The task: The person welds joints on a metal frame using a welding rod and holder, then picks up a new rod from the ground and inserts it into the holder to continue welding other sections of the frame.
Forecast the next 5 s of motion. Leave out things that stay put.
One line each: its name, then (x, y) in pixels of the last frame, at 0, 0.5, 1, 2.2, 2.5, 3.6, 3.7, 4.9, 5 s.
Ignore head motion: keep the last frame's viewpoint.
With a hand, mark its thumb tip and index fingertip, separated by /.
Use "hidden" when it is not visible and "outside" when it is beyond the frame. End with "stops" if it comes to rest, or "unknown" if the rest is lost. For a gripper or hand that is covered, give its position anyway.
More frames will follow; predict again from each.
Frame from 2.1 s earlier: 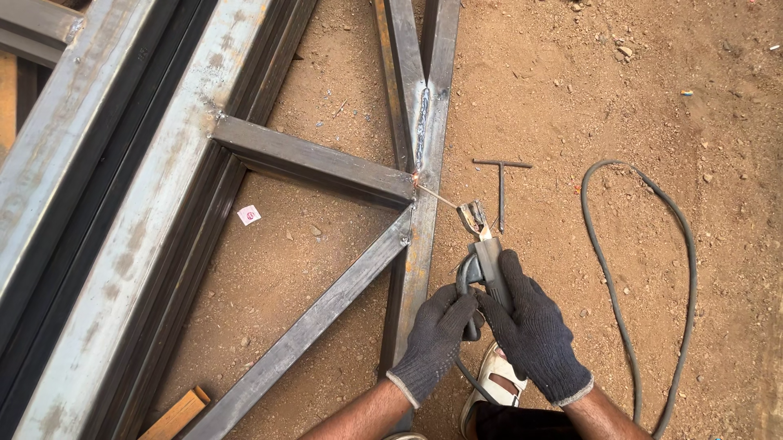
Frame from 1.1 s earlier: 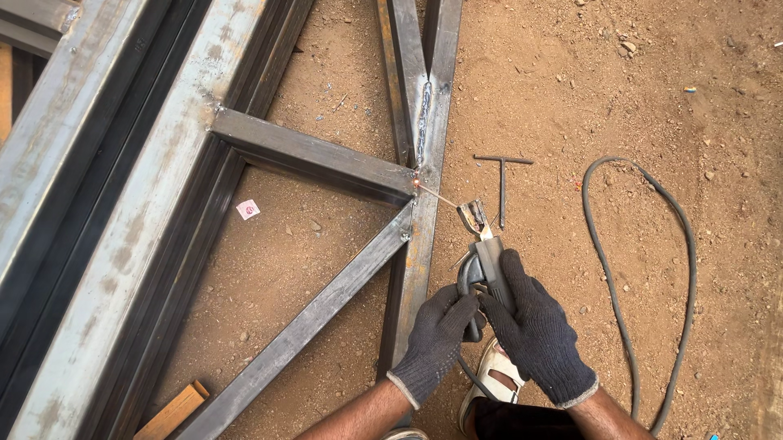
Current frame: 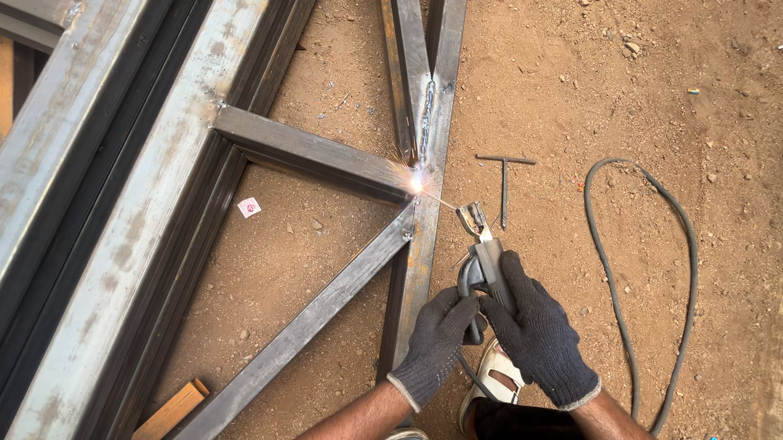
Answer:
welding electrode holder with rod: (489, 257) (493, 253) (487, 254) (484, 242) stops
left hand: (474, 299)/(480, 308) (477, 298)/(481, 305) (473, 298)/(480, 303) (471, 284)/(477, 284) stops
right hand: (487, 303)/(513, 255) (488, 298)/(517, 254) (485, 299)/(513, 258) (481, 286)/(509, 241) (479, 285)/(508, 241) (486, 284)/(514, 242) stops

